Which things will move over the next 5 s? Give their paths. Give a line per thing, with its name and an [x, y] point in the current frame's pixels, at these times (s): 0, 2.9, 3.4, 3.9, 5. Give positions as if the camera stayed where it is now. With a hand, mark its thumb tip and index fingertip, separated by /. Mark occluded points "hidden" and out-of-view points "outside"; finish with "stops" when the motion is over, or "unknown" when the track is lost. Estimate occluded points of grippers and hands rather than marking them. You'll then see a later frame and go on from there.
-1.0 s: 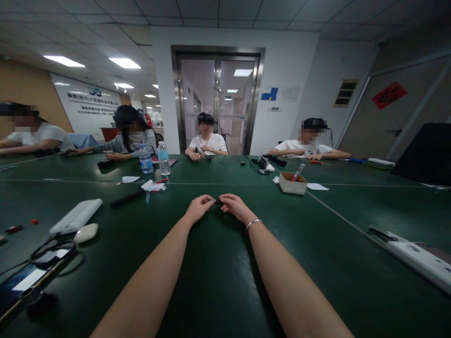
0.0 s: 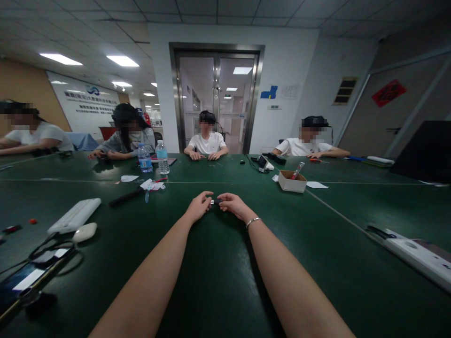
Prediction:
small black earbud case: [218, 203] [209, 200] [208, 199] [211, 199] [216, 199]

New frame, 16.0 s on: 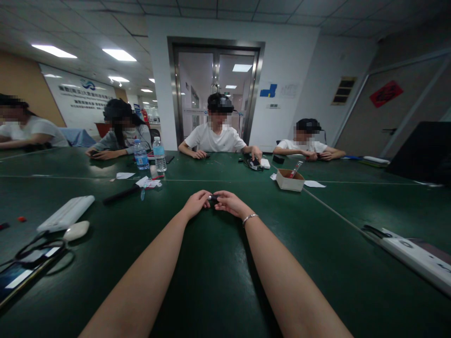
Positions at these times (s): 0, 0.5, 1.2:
right hand: [217, 200]/[215, 194] [217, 200]/[215, 194] [209, 205]/[212, 200]

